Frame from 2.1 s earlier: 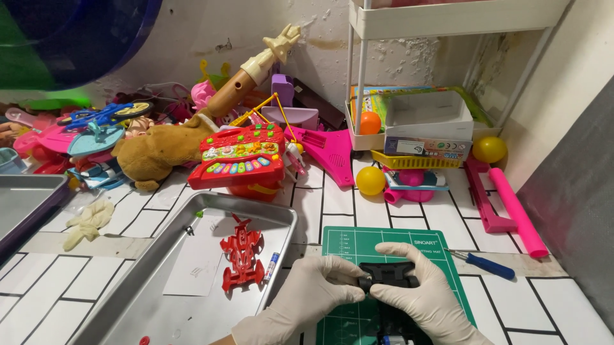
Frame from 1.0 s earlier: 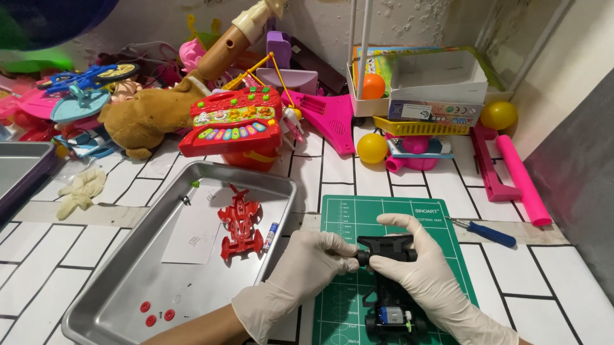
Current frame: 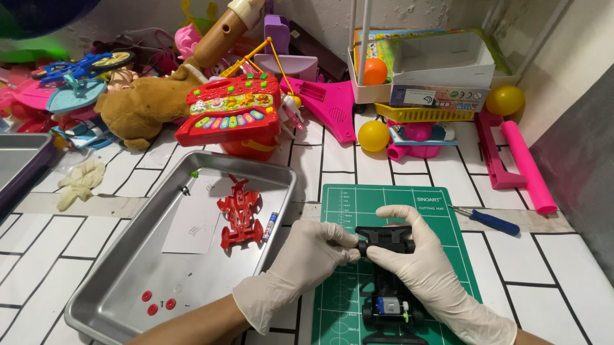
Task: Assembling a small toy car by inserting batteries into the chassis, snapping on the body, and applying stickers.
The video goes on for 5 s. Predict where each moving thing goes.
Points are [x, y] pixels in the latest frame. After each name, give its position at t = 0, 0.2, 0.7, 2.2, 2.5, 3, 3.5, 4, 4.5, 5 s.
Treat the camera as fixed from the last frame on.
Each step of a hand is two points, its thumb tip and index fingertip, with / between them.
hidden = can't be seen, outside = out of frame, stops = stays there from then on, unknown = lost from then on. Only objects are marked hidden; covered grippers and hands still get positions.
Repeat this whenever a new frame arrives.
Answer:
black toy car chassis: [389, 281] [388, 281] [387, 279] [368, 265] stops
white sticker sheet: [191, 228] [191, 228] [191, 228] [192, 233] [159, 255] [170, 255] stops
small black plastic clip: [183, 190] [183, 190] [183, 190] [183, 190] [183, 190] [220, 195] [266, 202] [322, 210] [371, 238] [386, 208]
left hand: [362, 256]/[358, 247] [361, 256]/[357, 245] [359, 251]/[358, 239] [194, 248]/[173, 198] [135, 258]/[161, 241] [197, 207]/[193, 210] [174, 190]/[183, 191] [313, 216]/[320, 213] [361, 238]/[370, 227] [325, 201]/[331, 196]
right hand: [370, 251]/[378, 217] [369, 250]/[378, 217] [371, 249]/[377, 211] [391, 244]/[379, 214] [390, 244]/[377, 215] [391, 241]/[379, 212] [392, 239]/[380, 211] [391, 237]/[384, 210] [380, 243]/[372, 232] [402, 220]/[400, 207]

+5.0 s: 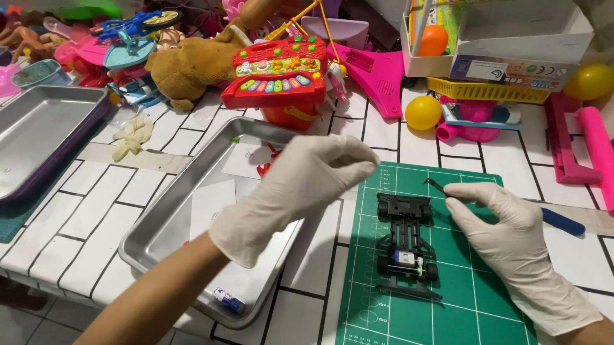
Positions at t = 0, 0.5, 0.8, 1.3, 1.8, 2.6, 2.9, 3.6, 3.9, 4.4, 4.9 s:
blue and white AA battery: [229, 301] [229, 301] [234, 304] [243, 294] [305, 233] [416, 220] [420, 221] [411, 226] stops
left hand: [372, 172]/[378, 167] [223, 296]/[242, 288] [223, 305]/[240, 304] [236, 310]/[252, 296] [301, 245]/[324, 229] [409, 223]/[415, 189] [409, 223]/[412, 186] [391, 225]/[402, 196] [392, 238]/[406, 205] [391, 239]/[405, 207] [394, 249]/[394, 228]
right hand: [449, 201]/[449, 188] [447, 207]/[444, 200] [447, 206]/[447, 197] [450, 204]/[450, 189] [462, 195]/[462, 176] [428, 233]/[420, 213] [431, 229]/[427, 214] [416, 245]/[415, 235] [415, 249]/[408, 237] [417, 246]/[407, 239] [420, 242]/[413, 233]

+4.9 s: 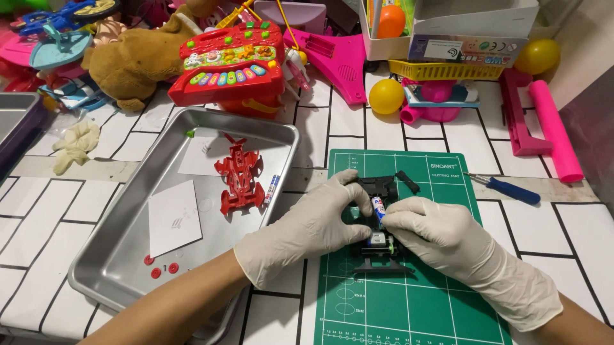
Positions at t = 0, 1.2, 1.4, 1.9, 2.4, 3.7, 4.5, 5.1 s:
blue and white AA battery: [272, 188] [272, 188] [272, 188] [272, 188] [272, 188] [369, 212] stops
left hand: [367, 237]/[365, 216] [377, 252]/[373, 222] [379, 251]/[370, 210] [373, 257]/[368, 210] [253, 199]/[268, 166] [370, 224]/[380, 201] [370, 222]/[378, 203] [369, 227]/[379, 195]
right hand: [391, 228]/[384, 220] [390, 224]/[381, 224] [390, 224]/[381, 225] [400, 221]/[380, 222] [395, 222]/[379, 216] [402, 209]/[388, 211] [403, 214]/[386, 219] [408, 219]/[390, 226]

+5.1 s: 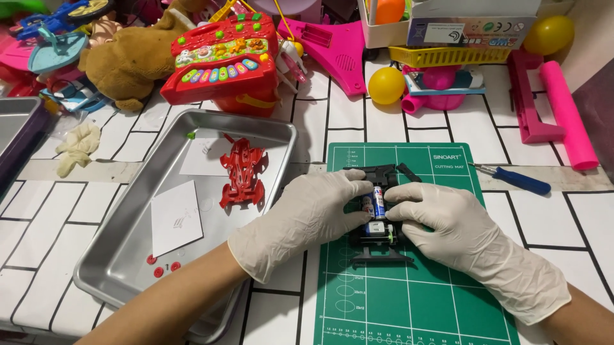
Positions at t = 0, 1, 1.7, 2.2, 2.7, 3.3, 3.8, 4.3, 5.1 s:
black toy car chassis: [378, 217] [379, 216] [379, 216] [381, 209] [377, 205] [375, 204] [375, 204] [379, 214] [380, 217]
left hand: [367, 222]/[378, 188] [370, 217]/[368, 175] [376, 218]/[364, 145] [377, 218]/[371, 130] [383, 221]/[365, 140] [378, 221]/[366, 145] [380, 221]/[369, 149] [384, 229]/[373, 184] [386, 234]/[378, 189]
right hand: [408, 213]/[389, 220] [406, 220]/[387, 215] [410, 212]/[399, 210] [392, 216]/[419, 216] [391, 217]/[417, 219] [390, 216]/[414, 215] [390, 215]/[415, 217] [401, 200]/[403, 160] [406, 196]/[403, 171]

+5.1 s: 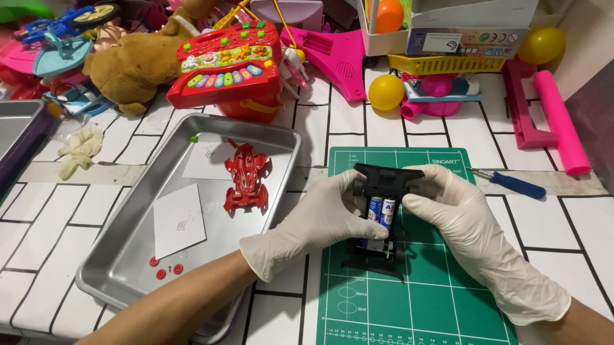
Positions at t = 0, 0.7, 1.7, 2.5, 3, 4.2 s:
right hand: [406, 200]/[403, 176] [399, 206]/[400, 177] [391, 216]/[392, 183] stops

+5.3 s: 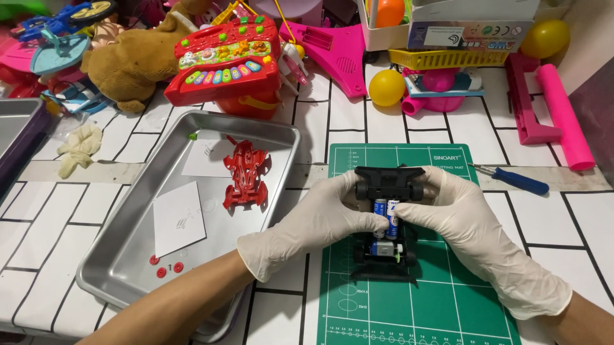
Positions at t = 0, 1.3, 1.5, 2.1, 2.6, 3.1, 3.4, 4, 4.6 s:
black toy car chassis: [387, 222] [381, 207] [380, 207] [380, 204] [386, 216] [385, 219] stops
blue and white AA battery: [392, 218] [386, 204] [385, 202] [387, 202] [392, 214] [391, 217] stops
blue and white AA battery: [380, 213] [373, 203] [373, 200] [373, 200] [379, 209] [378, 211] stops
left hand: [388, 225]/[385, 191] [381, 223]/[379, 180] [385, 222]/[381, 176] [384, 221]/[379, 180] [386, 227]/[386, 183] [385, 227]/[384, 188] [393, 233]/[385, 196] stops
right hand: [396, 210]/[394, 175] [390, 220]/[398, 152] [393, 219]/[402, 157] [384, 232]/[398, 156] [417, 181]/[400, 157] [409, 189]/[401, 180] [403, 189]/[398, 181] [403, 188]/[394, 181] [402, 189]/[391, 183]

